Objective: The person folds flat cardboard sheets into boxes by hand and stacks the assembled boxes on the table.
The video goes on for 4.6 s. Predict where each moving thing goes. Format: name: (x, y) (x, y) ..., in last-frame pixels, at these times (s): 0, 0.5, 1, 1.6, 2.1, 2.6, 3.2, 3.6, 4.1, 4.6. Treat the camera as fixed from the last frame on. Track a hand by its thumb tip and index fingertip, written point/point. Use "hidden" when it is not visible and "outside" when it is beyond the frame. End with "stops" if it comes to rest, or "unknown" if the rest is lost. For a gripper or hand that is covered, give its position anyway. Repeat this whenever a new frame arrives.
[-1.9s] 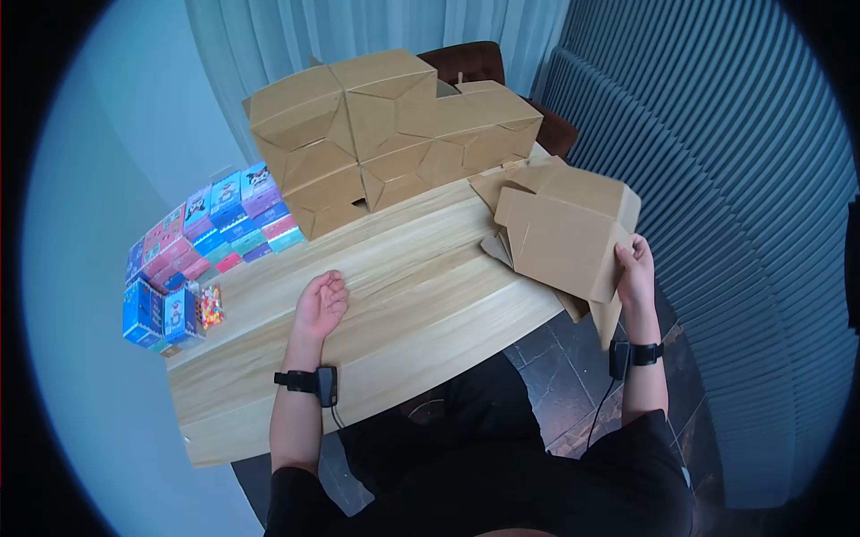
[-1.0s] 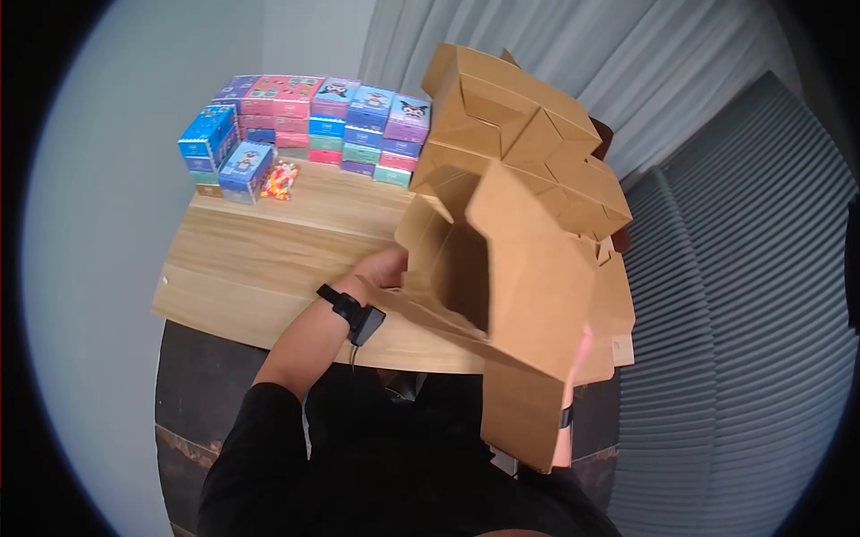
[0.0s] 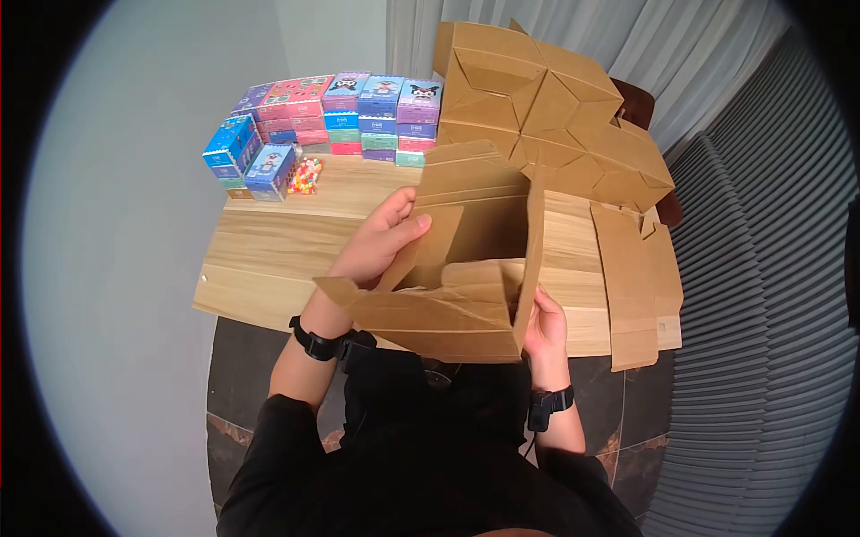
brown cardboard box: (460, 262) (458, 273) (462, 261) (451, 262) (454, 271) (449, 270) (447, 275) (445, 274) (443, 272) (445, 282)
left hand: (428, 219)/(441, 193) (426, 214)/(431, 204) (419, 204)/(423, 194) (417, 216)/(426, 216) (446, 250)/(451, 235) (362, 228)/(365, 217) (402, 292)/(421, 251) (400, 283)/(420, 243) (409, 247)/(403, 194) (419, 286)/(423, 268)
right hand: (540, 288)/(527, 270) (509, 281)/(511, 266) (540, 314)/(537, 264) (499, 291)/(497, 278) (496, 295)/(497, 283) (497, 297)/(506, 288) (497, 295)/(498, 258) (493, 300)/(492, 265) (489, 304)/(476, 278) (494, 299)/(482, 277)

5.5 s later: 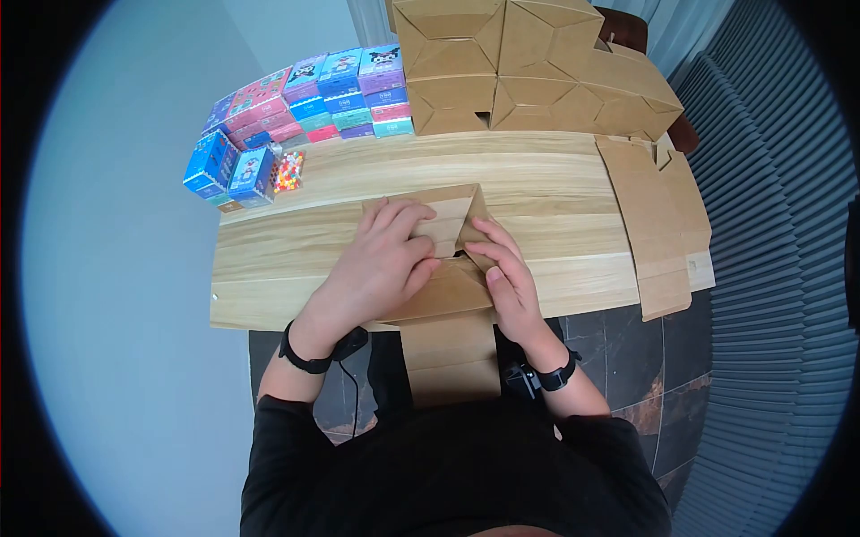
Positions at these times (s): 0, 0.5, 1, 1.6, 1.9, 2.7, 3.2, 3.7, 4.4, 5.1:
brown cardboard box: (437, 258) (434, 256) (432, 258) (460, 273) (487, 295) (513, 307) (507, 276) (534, 261) (696, 261) (711, 87)
left hand: (429, 265)/(419, 258) (404, 226)/(403, 232) (368, 275)/(377, 248) (397, 391)/(387, 334) (411, 370)/(409, 354) (442, 378)/(448, 344) (449, 310)/(450, 274) (474, 299)/(466, 266) (699, 295)/(723, 246) (691, 83)/(684, 50)
right hand: (489, 269)/(470, 249) (491, 270)/(472, 251) (507, 280)/(492, 245) (552, 371)/(528, 308) (574, 388)/(565, 300) (548, 389)/(582, 318) (543, 364)/(575, 305) (588, 323)/(609, 288) (676, 331)/(649, 301) (730, 135)/(699, 125)

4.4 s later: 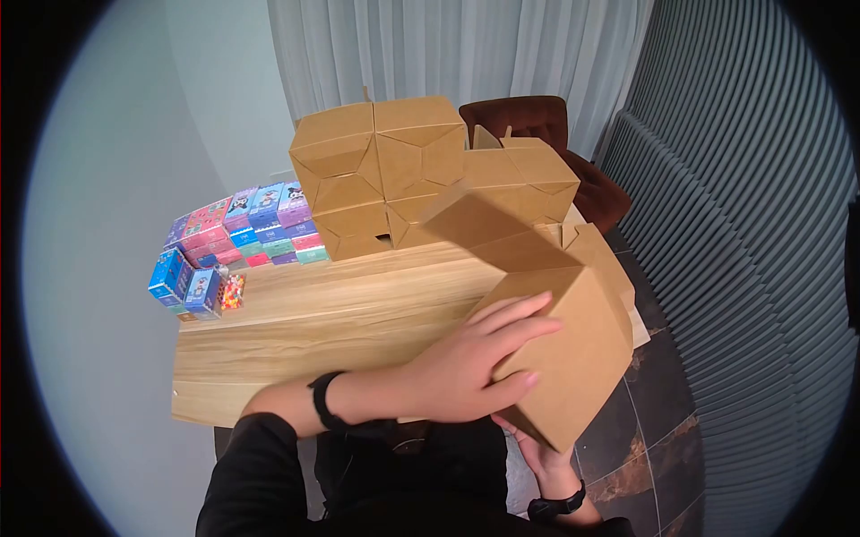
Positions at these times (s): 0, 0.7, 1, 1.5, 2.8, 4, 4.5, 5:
brown cardboard box: (558, 336) (560, 158) (529, 151) (519, 147) (491, 135) (495, 142) stops
brown cardboard box: (605, 268) (605, 268) (605, 268) (605, 268) (605, 268) (605, 268) (523, 295) (521, 311)
left hand: (527, 372)/(551, 318) (534, 162)/(526, 130) (507, 147)/(488, 127) (504, 167)/(484, 134) (405, 291)/(402, 301) stops
right hand: (567, 404)/(537, 381) (602, 193)/(572, 196) (584, 153)/(557, 166) (585, 140)/(556, 154) (528, 117)/(524, 124) (577, 361)/(609, 335) (570, 363)/(604, 338) (583, 357)/(590, 352)

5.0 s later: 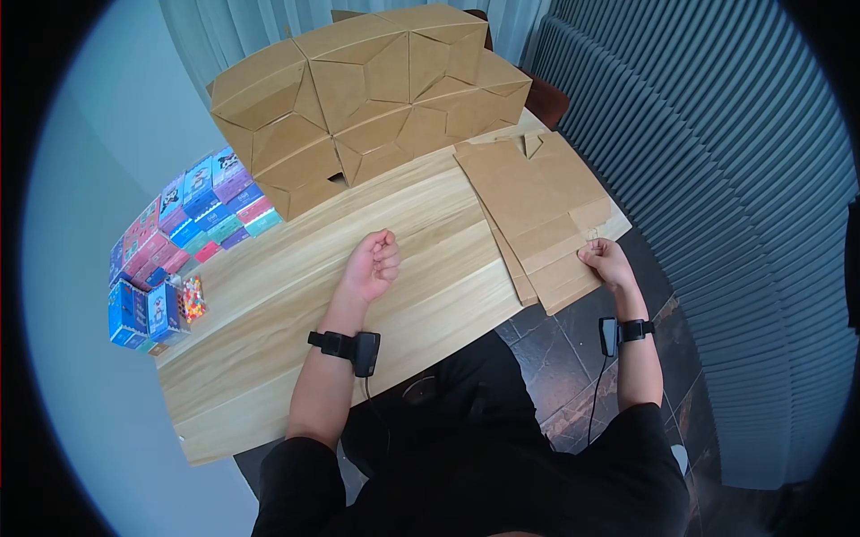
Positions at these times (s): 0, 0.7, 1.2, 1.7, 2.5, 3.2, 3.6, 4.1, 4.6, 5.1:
brown cardboard box: (540, 212) (525, 235) (473, 267) (426, 251) (324, 300) (386, 335) (363, 382) (369, 388) (361, 387) (356, 328)
left hand: (385, 231)/(386, 241) (393, 233)/(408, 239) (395, 233)/(412, 234) (341, 254)/(354, 238) (219, 442)/(211, 364) (333, 398)/(281, 333) (295, 396)/(259, 328) (330, 409)/(295, 348) (338, 430)/(323, 424) (233, 416)/(231, 411)
right hand: (578, 254)/(583, 247) (570, 277)/(565, 275) (493, 338)/(486, 330) (557, 299)/(557, 284) (456, 326)/(457, 249) (391, 357)/(384, 295) (386, 382)/(353, 317) (403, 397)/(378, 329) (422, 415)/(405, 344) (397, 405)/(384, 296)

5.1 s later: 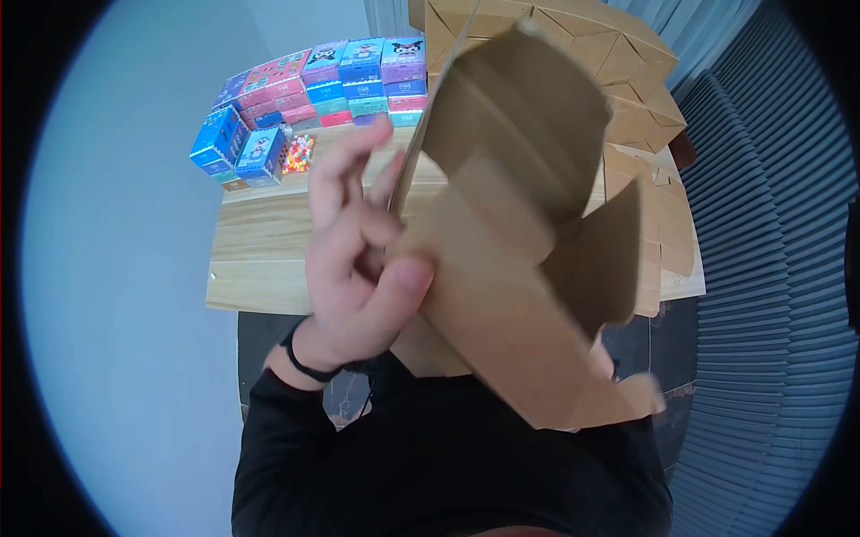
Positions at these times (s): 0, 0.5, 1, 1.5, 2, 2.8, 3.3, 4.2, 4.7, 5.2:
brown cardboard box: (511, 242) (477, 208) (435, 218) (434, 209) (435, 204) (441, 204) (443, 197) (438, 201) (441, 203) (440, 211)
left hand: (432, 251)/(405, 250) (392, 245)/(376, 257) (375, 267)/(369, 276) (377, 255)/(360, 217) (368, 235)/(341, 188) (373, 200)/(338, 132) (367, 178)/(345, 117) (403, 167)/(422, 104) (420, 169)/(430, 126) (418, 193)/(421, 174)
right hand: (531, 321)/(552, 227) (585, 310)/(599, 202) (511, 277)/(552, 202) (492, 257)/(530, 191) (487, 257)/(523, 188) (505, 244)/(528, 187) (509, 241)/(527, 184) (505, 236)/(504, 182) (502, 242)/(484, 209) (507, 237)/(483, 212)

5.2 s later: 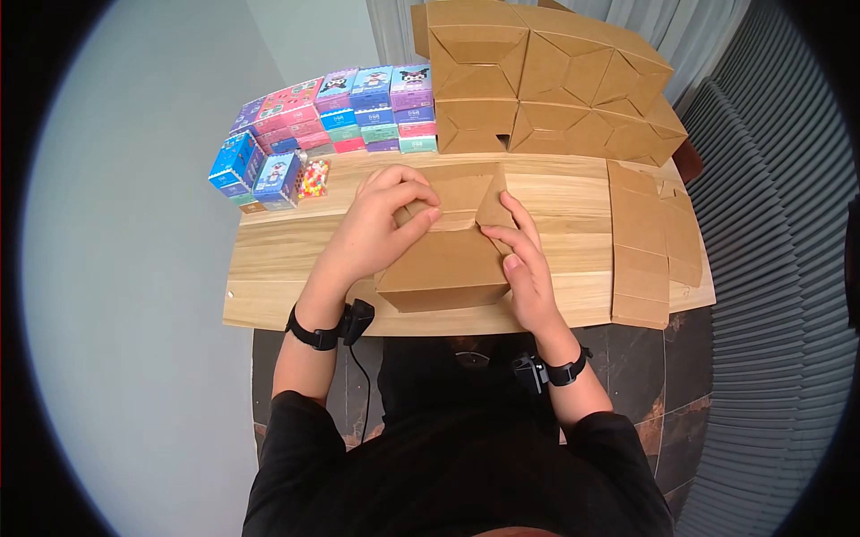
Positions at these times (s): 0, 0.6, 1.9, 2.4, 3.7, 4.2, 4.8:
brown cardboard box: (446, 231) (446, 231) (445, 232) (516, 292) (513, 302) (639, 314) (744, 307)
left hand: (426, 215)/(428, 197) (435, 207)/(432, 185) (351, 222)/(365, 200) (426, 343)/(426, 295) (466, 331)/(448, 303) (626, 382)/(636, 284) (718, 345)/(765, 301)
right hand: (509, 254)/(487, 230) (509, 254)/(486, 239) (536, 279)/(523, 233) (612, 333)/(566, 289) (550, 362)/(578, 295) (595, 390)/(607, 327) (725, 369)/(702, 328)

